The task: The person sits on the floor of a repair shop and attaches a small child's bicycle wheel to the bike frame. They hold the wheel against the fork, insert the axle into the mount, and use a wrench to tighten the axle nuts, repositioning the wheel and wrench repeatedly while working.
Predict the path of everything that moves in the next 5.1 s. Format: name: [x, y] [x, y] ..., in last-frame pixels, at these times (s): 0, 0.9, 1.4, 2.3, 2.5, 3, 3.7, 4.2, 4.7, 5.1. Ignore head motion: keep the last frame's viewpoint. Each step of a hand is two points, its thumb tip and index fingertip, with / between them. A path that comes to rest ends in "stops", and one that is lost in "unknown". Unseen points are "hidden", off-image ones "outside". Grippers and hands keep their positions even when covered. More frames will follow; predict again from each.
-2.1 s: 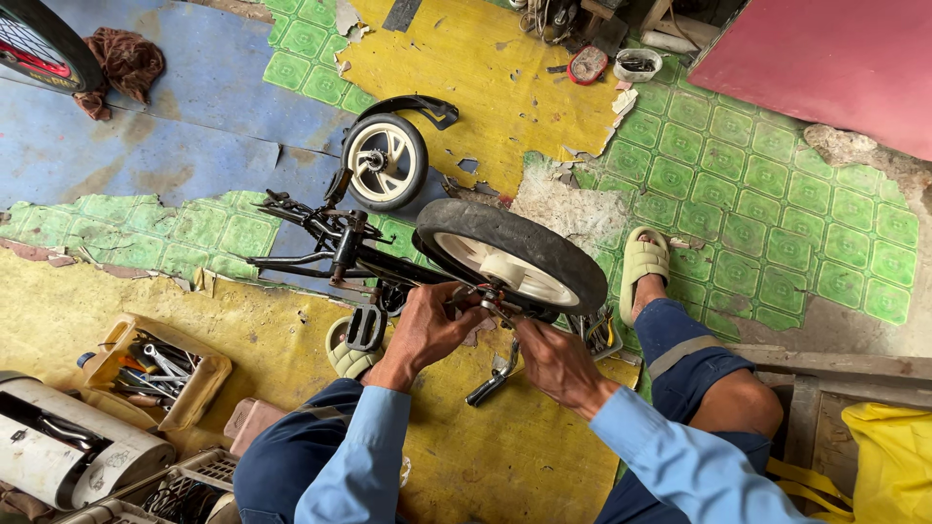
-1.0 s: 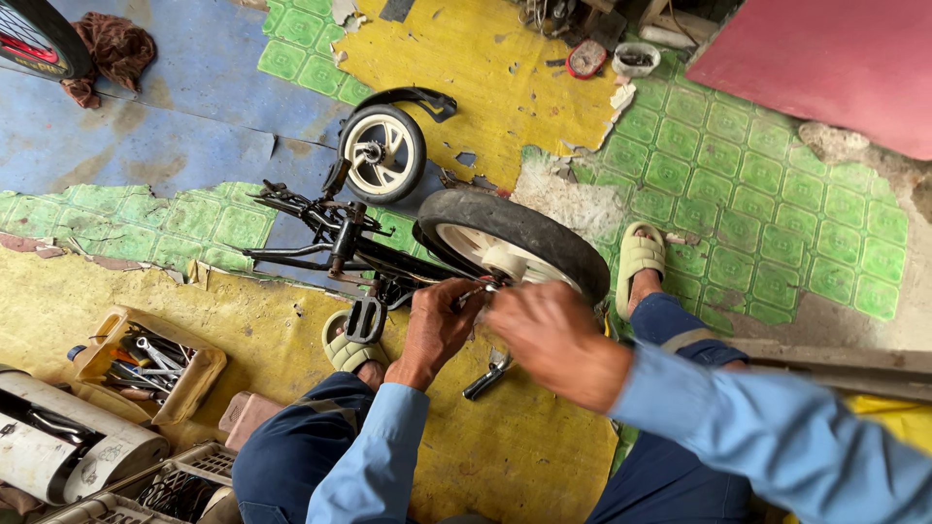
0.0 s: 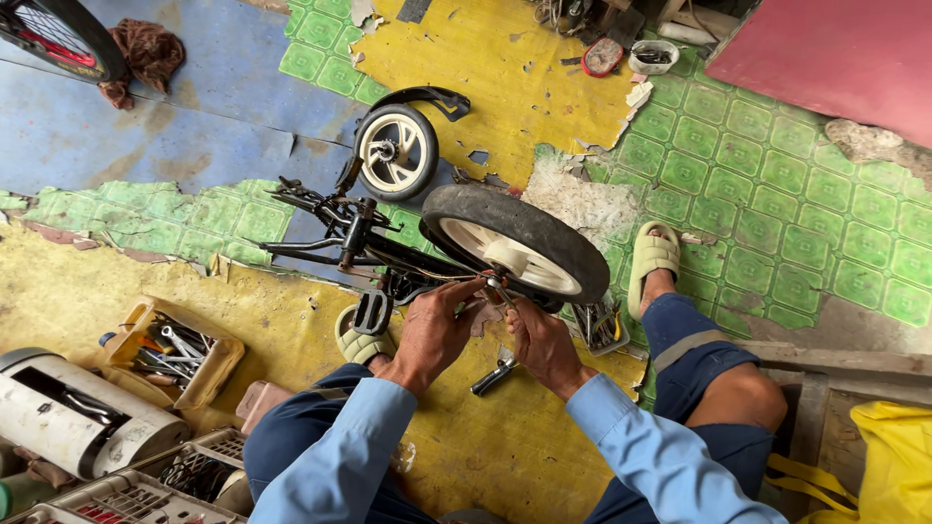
small silver wrench: [504, 297] [514, 296] [509, 289] [512, 298] [511, 297] [586, 326] [713, 345] [527, 308] [507, 299] [502, 283]
dark open-ended wrench: [469, 303] [463, 279] [469, 284] stops
left hand: [478, 304]/[485, 279] [483, 289]/[487, 292] [485, 284]/[487, 281] [485, 286]/[486, 279] [481, 291]/[485, 276] [478, 293]/[483, 278] [479, 292]/[484, 275] stops
right hand: [497, 295]/[492, 281] [540, 316]/[534, 300] [533, 318]/[525, 291] [521, 305]/[511, 289] [513, 302]/[505, 289] [572, 331]/[574, 302] [698, 348]/[694, 336] [517, 325]/[528, 286] [523, 316]/[510, 294] [517, 299]/[523, 299]

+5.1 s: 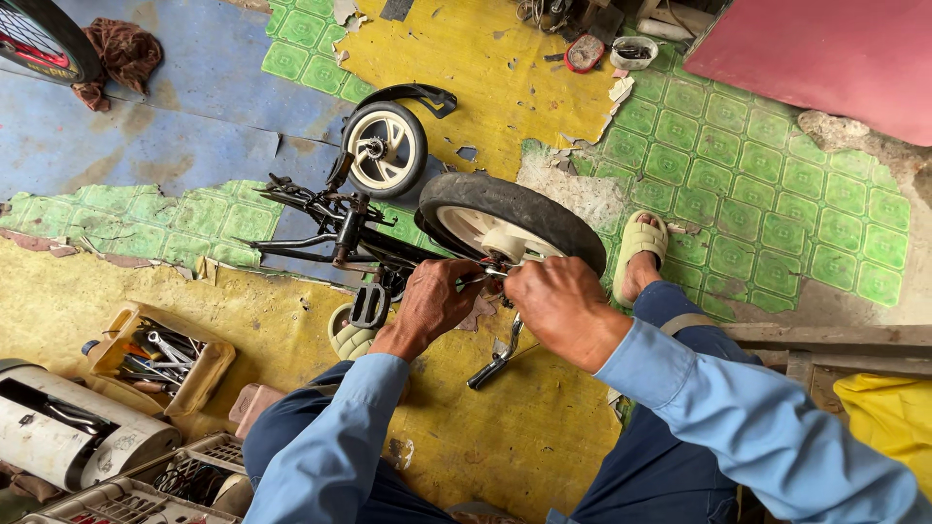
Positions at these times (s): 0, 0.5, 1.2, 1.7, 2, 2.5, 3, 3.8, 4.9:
small silver wrench: [499, 272] [507, 277] [502, 283] [506, 288] [503, 274] [508, 277] stops
right hand: [514, 288]/[520, 287] [538, 299]/[534, 285] [488, 274]/[481, 265] [519, 296]/[520, 293] [516, 295]/[519, 290] [529, 291]/[530, 284] [482, 268]/[480, 263] [526, 300]/[534, 302] [513, 286]/[512, 288]

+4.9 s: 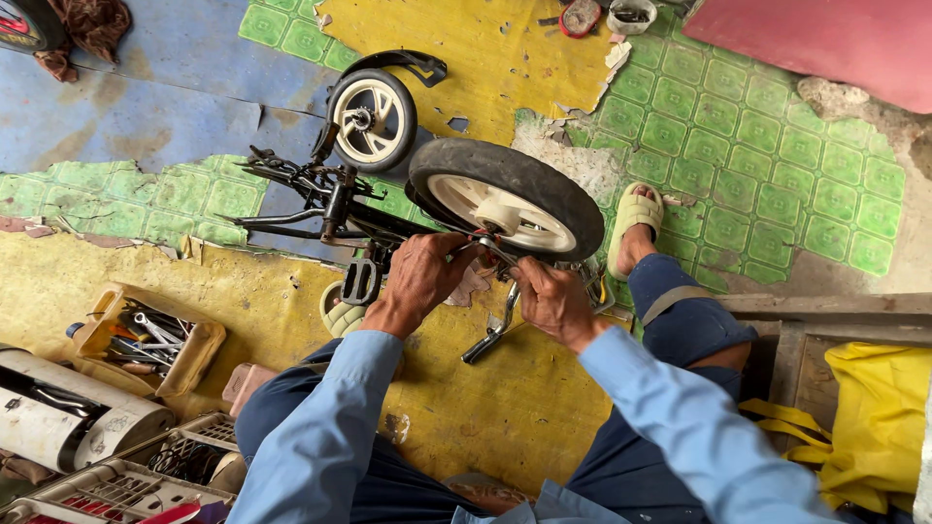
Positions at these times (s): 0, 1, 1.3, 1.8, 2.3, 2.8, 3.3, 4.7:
right hand: [508, 258]/[506, 260] [506, 274]/[508, 275] [520, 267]/[536, 270] [522, 263]/[531, 259] [505, 261]/[511, 263] [490, 258]/[482, 249] [500, 273]/[508, 276] [502, 256]/[508, 257]

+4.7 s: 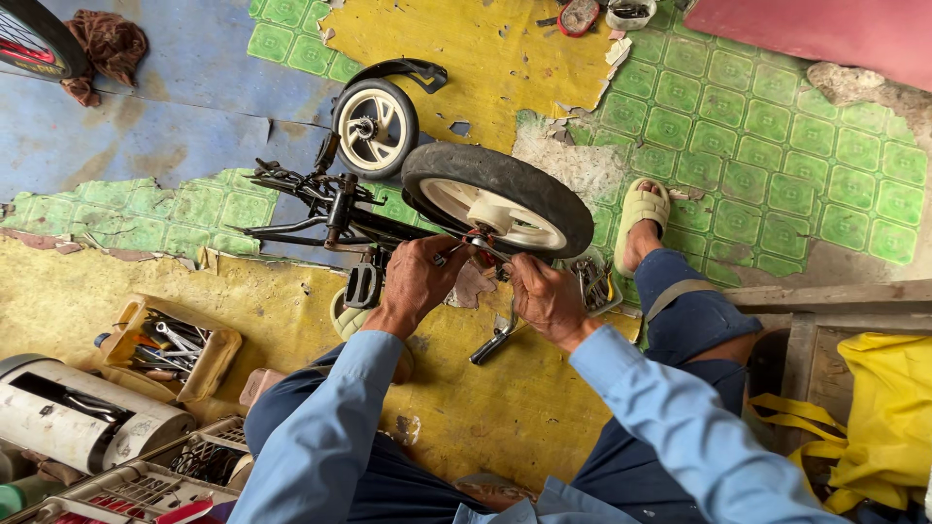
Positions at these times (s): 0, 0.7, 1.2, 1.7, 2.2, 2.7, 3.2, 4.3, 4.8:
small silver wrench: [495, 252] [486, 259] [467, 300] hidden hidden hidden hidden hidden hidden
dark open-ended wrench: [449, 253] [467, 310] [458, 307] [460, 334] hidden hidden hidden hidden hidden
silver combination wrench with ring end: hidden hidden hidden hidden hidden hidden [421, 309] [440, 253] [440, 240]
left hand: [473, 250]/[465, 246] [452, 248]/[481, 268] [439, 262]/[475, 259] [429, 273]/[458, 277] [475, 394]/[494, 374] [458, 400]/[456, 347] [424, 284]/[404, 265] [448, 258]/[452, 246] [452, 250]/[458, 236]
right hand: [496, 257]/[502, 258] [480, 275]/[497, 236] [460, 314]/[455, 297] [518, 267]/[515, 251] [527, 259]/[527, 247] [527, 255]/[529, 243] [522, 252]/[527, 247] [523, 245]/[532, 254] [521, 246]/[530, 254]

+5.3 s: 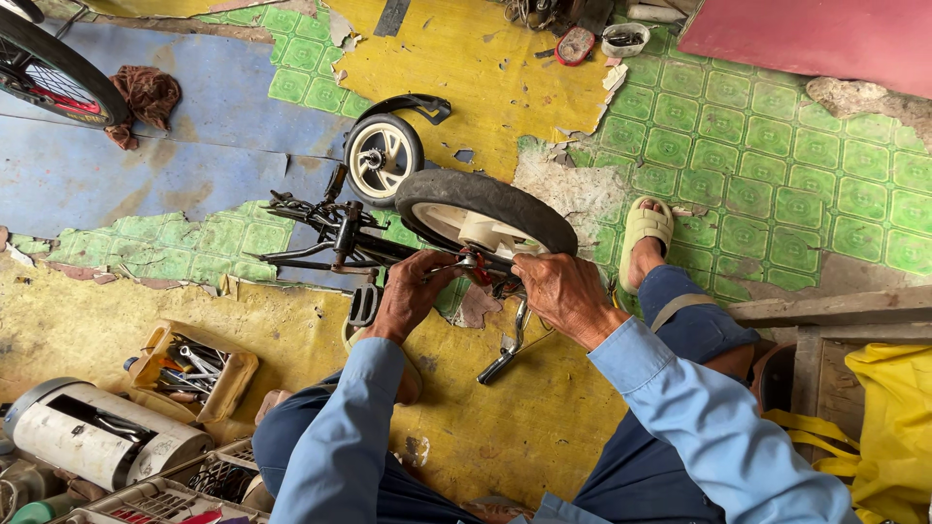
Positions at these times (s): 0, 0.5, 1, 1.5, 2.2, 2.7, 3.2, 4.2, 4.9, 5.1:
left hand: [460, 272]/[458, 260] [466, 268]/[453, 265] [465, 269]/[459, 263] [457, 267]/[445, 269] [457, 260]/[440, 262] [451, 261]/[433, 259] [457, 247]/[453, 257] [439, 275]/[442, 265] [449, 269]/[456, 261] [450, 267]/[457, 259]

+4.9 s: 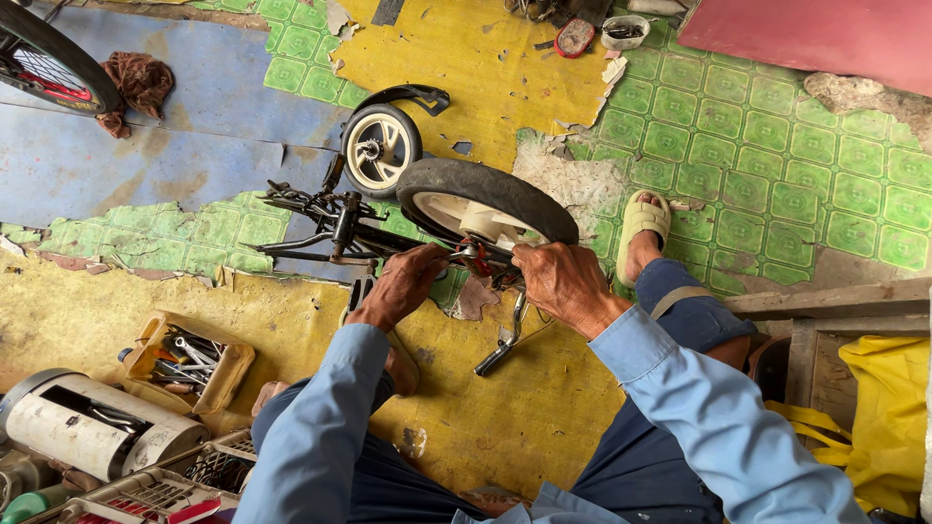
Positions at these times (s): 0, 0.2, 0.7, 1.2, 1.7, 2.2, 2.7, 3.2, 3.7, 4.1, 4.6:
black child's bicycle frame: [351, 231] [350, 231] [351, 233] [347, 231] [349, 233] [350, 231] [351, 226] [351, 231] [333, 223] [332, 224] [346, 229]
silver combination wrench with ring end: [446, 258] [447, 257] [442, 256] [442, 251] [446, 253] [450, 255] [454, 258] [439, 235] [440, 191] [439, 192] [434, 199]
left hand: [447, 261]/[454, 253] [448, 259]/[455, 251] [426, 256]/[434, 251] [424, 246]/[435, 244] [431, 245]/[425, 255] [445, 263]/[443, 265] [428, 261]/[423, 273] [444, 246]/[439, 250] [452, 206]/[437, 153] [445, 213]/[432, 165] [447, 208]/[425, 157]
right hand: [510, 257]/[515, 258] [510, 258]/[519, 261] [510, 260]/[517, 262] [509, 258]/[520, 264] [514, 259]/[517, 264] [518, 261]/[518, 268] [518, 261]/[524, 270] [518, 266]/[523, 270] [518, 267]/[514, 261] [516, 268]/[511, 259] [497, 259]/[496, 248]

